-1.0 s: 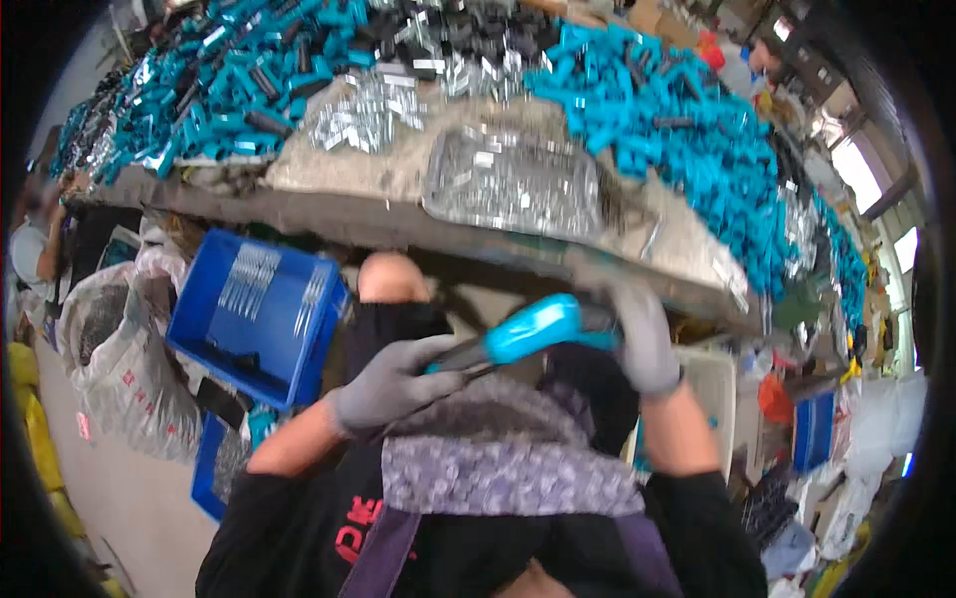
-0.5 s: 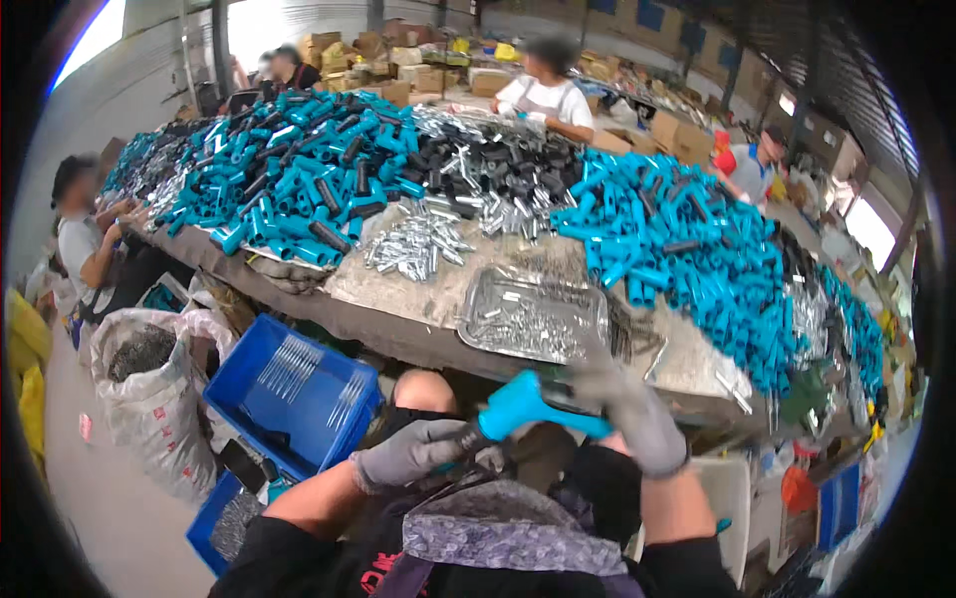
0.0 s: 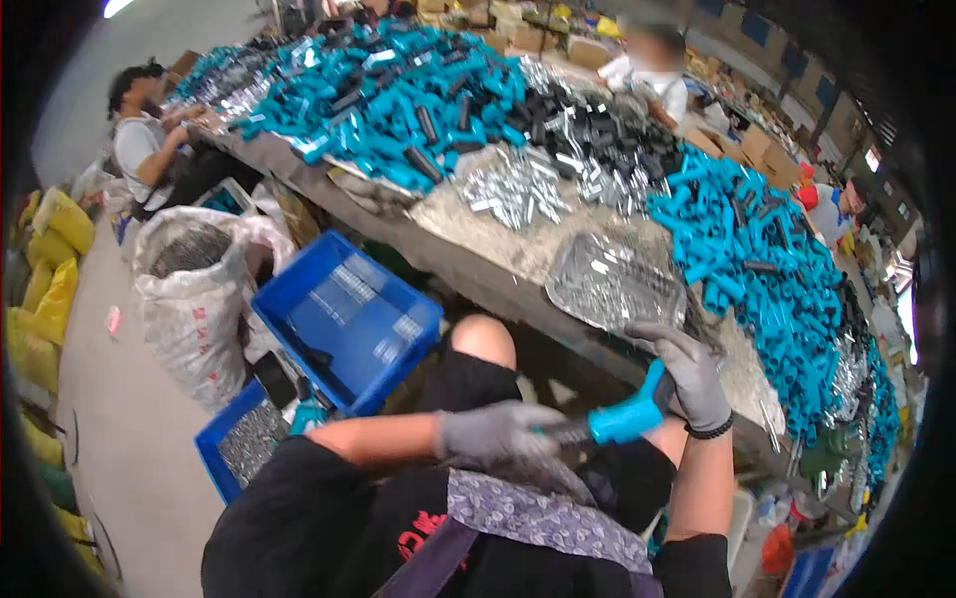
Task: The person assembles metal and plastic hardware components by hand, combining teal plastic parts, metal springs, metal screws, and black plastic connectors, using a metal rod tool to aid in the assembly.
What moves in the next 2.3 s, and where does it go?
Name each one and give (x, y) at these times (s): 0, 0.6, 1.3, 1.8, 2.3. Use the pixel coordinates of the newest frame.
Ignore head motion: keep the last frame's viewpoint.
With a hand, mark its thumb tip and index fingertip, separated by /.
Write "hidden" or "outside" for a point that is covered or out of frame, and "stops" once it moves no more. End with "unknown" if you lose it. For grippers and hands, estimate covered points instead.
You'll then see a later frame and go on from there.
teal and black spray gun: (609, 425) (410, 381) (433, 348) (462, 398) (465, 390)
silver metal nozzle: hidden hidden (560, 397) (579, 451) (569, 442)
left hand: (549, 451)/(566, 436) (457, 453)/(469, 442) (503, 374)/(522, 368) (541, 437)/(551, 420) (541, 426)/(548, 418)
right hand: (661, 352)/(639, 336) (547, 192)/(557, 181) (543, 409)/(557, 386) (581, 461)/(585, 437) (575, 452)/(570, 441)

